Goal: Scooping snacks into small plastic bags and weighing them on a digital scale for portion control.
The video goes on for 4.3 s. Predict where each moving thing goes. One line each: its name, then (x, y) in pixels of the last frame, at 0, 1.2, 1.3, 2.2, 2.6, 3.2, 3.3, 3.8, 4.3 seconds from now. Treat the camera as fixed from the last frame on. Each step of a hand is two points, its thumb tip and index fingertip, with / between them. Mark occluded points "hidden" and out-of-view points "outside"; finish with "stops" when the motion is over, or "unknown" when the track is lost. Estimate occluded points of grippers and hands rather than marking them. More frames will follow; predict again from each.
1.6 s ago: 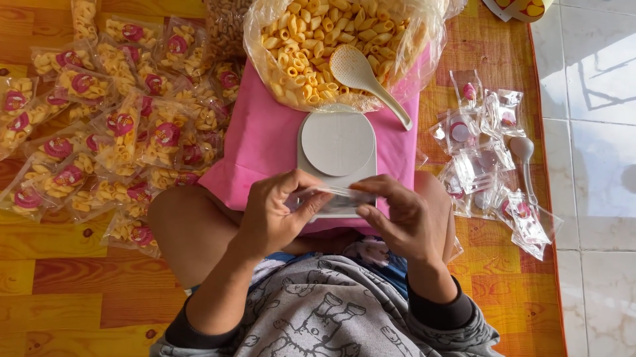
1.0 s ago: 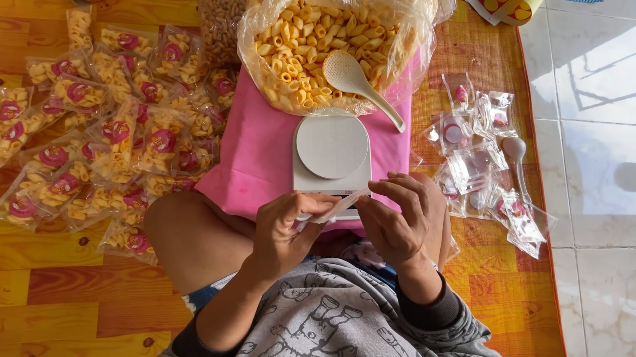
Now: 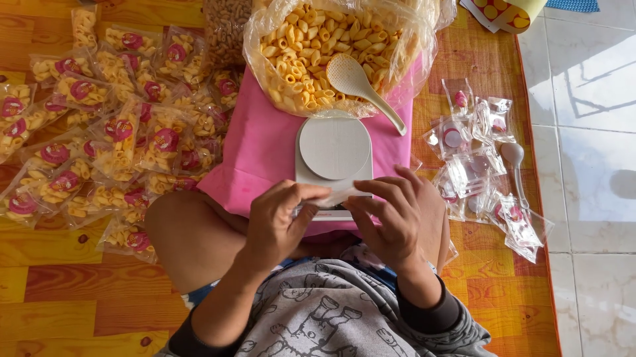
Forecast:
small clear zip bag with pink label: (334, 198) (331, 176) (325, 142) (314, 125) (337, 155) (343, 163) (340, 166) (337, 182) (292, 133)
left hand: (321, 201)/(328, 193) (338, 178)/(325, 159) (348, 190)/(339, 175) (339, 144)/(332, 156) (340, 140)/(313, 151) (343, 198)/(368, 140) (340, 200)/(362, 144) (352, 194)/(350, 149) (300, 151)/(298, 88)
right hand: (346, 203)/(350, 199) (353, 193)/(362, 183) (353, 188)/(372, 184) (363, 150)/(345, 134) (362, 168)/(362, 167) (362, 186)/(375, 181) (364, 182)/(372, 179) (353, 184)/(342, 183) (391, 122)/(394, 101)

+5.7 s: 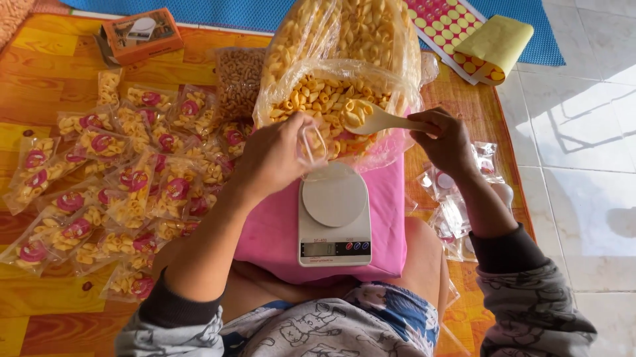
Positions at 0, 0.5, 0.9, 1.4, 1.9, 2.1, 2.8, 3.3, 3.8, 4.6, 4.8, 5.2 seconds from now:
small clear zip bag with pink label: (310, 148) (327, 112) (330, 109) (315, 110) (295, 116) (292, 116) (312, 110) (316, 106) (320, 102) (300, 105) (303, 104) (315, 100)
white plastic rice spoon: (383, 120) (400, 90) (384, 82) (391, 84) (357, 118) (344, 125) (386, 90) (384, 83) (374, 75) (340, 131) (349, 121) (393, 93)
left hand: (325, 163)/(311, 126) (337, 124)/(330, 91) (342, 121)/(329, 98) (334, 123)/(313, 90) (318, 127)/(300, 104) (317, 128)/(300, 104) (321, 120)/(308, 91) (327, 113)/(309, 82) (324, 113)/(309, 85) (316, 112)/(297, 82) (314, 116)/(298, 84) (326, 109)/(308, 78)
right hand: (411, 132)/(406, 118) (446, 93)/(435, 81) (442, 55)/(413, 57) (426, 65)/(423, 65) (373, 121)/(375, 115) (355, 130)/(356, 119) (408, 105)/(412, 87) (411, 89)/(411, 73) (399, 67)/(408, 63) (349, 138)/(350, 127) (366, 133)/(368, 120) (410, 106)/(413, 92)

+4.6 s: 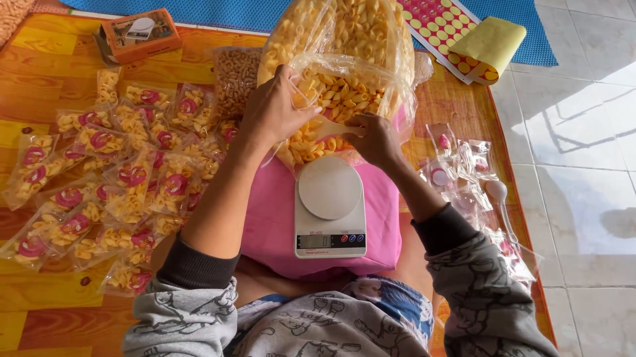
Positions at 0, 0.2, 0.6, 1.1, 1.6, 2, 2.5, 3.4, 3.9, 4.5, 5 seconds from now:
small clear zip bag with pink label: (298, 103) (302, 102) (313, 98) (291, 92) (317, 103) (320, 105) (321, 102) (325, 99) (325, 97) (324, 100) (331, 116)
white plastic rice spoon: (338, 129) (348, 119) (390, 91) (391, 92) (401, 86) (390, 93) (373, 81) (370, 62) (392, 61) (372, 77) (355, 100)
left hand: (314, 110)/(295, 80) (312, 114)/(296, 82) (324, 107)/(307, 76) (332, 103)/(300, 60) (334, 114)/(316, 86) (335, 118)/(322, 88) (332, 109)/(320, 80) (343, 115)/(325, 79) (350, 111)/(325, 67) (350, 117)/(324, 76) (348, 139)/(353, 100)
right hand: (347, 136)/(349, 126) (364, 131)/(366, 119) (407, 104)/(410, 90) (411, 102)/(415, 90) (426, 101)/(429, 86) (414, 101)/(414, 84) (400, 74)/(400, 56) (401, 53)/(391, 32) (429, 64)/(428, 49) (410, 75)/(405, 68) (360, 131)/(363, 106)

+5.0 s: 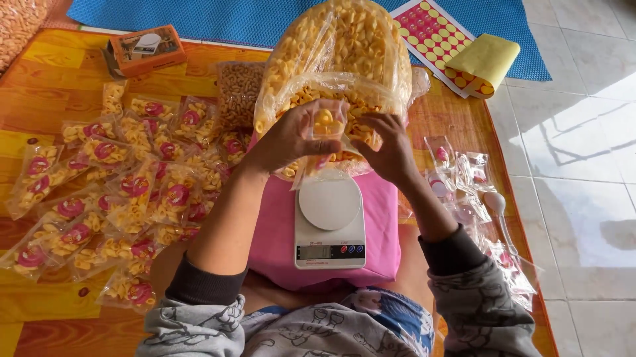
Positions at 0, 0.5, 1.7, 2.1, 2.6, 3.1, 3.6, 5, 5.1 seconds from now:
small clear zip bag with pink label: (324, 129) (330, 184) (310, 183) (275, 161) (269, 177) (265, 174) (300, 126) (325, 112) (322, 109)
white plastic rice spoon: (346, 114) (329, 138) (329, 138) (336, 138) (350, 131) (342, 147) (364, 118) (366, 96) (371, 104)
left hand: (340, 150)/(345, 113) (345, 180)/(365, 160) (336, 176)/(353, 160) (306, 131)/(301, 123) (305, 164)/(300, 154) (298, 159)/(294, 150) (330, 141)/(308, 104) (341, 119)/(318, 91) (337, 118)/(316, 91)
right hand: (354, 143)/(357, 118) (344, 198)/(347, 156) (339, 183)/(331, 170) (353, 146)/(357, 131) (371, 137)/(367, 127) (360, 154)/(358, 142) (383, 129)/(383, 114) (409, 82)/(413, 80) (413, 96)/(418, 95)

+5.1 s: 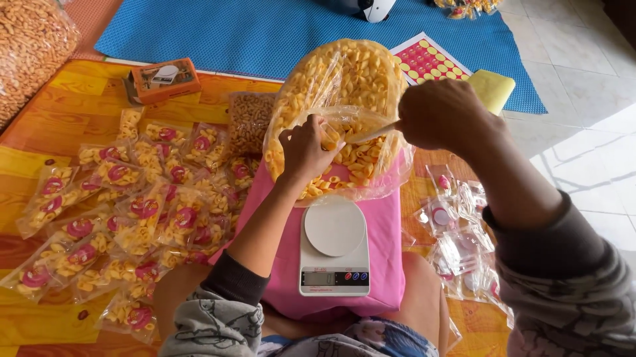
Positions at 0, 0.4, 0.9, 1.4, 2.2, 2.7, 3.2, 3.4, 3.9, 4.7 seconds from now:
small clear zip bag with pink label: (329, 137) (328, 138) (327, 143) (335, 171) (352, 198) (340, 232) (343, 235) (341, 244) (336, 234) (336, 239)
white plastic rice spoon: (376, 133) (354, 164) (349, 163) stops
left hand: (343, 145)/(324, 120) (340, 144)/(322, 119) (332, 154)/(322, 124) (353, 177)/(330, 145) (367, 227)/(344, 170) (357, 233)/(357, 218) (361, 238)/(359, 224) (358, 237)/(355, 227) (344, 227)/(346, 215) (330, 214)/(334, 216)
right hand: (414, 126)/(419, 125) (374, 165)/(377, 151) (332, 156)/(340, 150) (362, 153)/(367, 150) (354, 218)/(352, 200) (362, 233)/(361, 207) (353, 244)/(350, 216) (352, 249)/(351, 230) (363, 220)/(363, 217) (362, 214)/(363, 225)

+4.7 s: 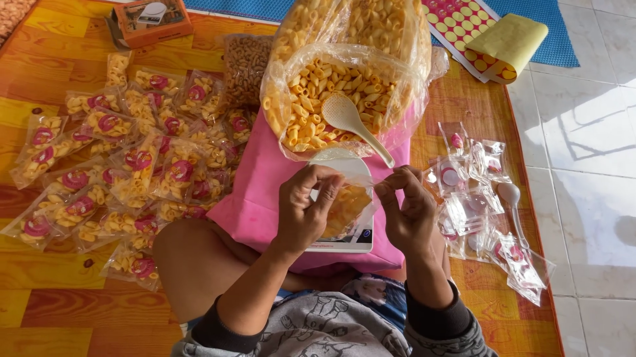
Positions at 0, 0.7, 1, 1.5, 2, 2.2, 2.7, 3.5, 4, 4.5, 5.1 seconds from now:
small clear zip bag with pink label: (347, 206) (215, 166) (178, 152) (345, 162) (352, 165) (346, 166) (347, 157) (347, 157) (347, 157) (347, 157) (352, 170)
left hand: (342, 180)/(346, 182) (192, 153)/(195, 153) (157, 155)/(157, 154) (356, 204)/(362, 202) (309, 161)/(297, 138) (315, 166)/(310, 152) (300, 167)/(289, 149) (288, 180)/(274, 156) (290, 178)/(281, 156) (310, 174)/(282, 149) (354, 200)/(358, 138)
right hand: (377, 182)/(377, 193) (492, 208)/(493, 195) (492, 213)/(492, 205) (387, 196)/(381, 188) (394, 154)/(390, 137) (386, 152)/(384, 134) (412, 145)/(421, 128) (395, 227)/(413, 200) (392, 233)/(412, 203) (415, 224)/(436, 194) (480, 207)/(504, 194)

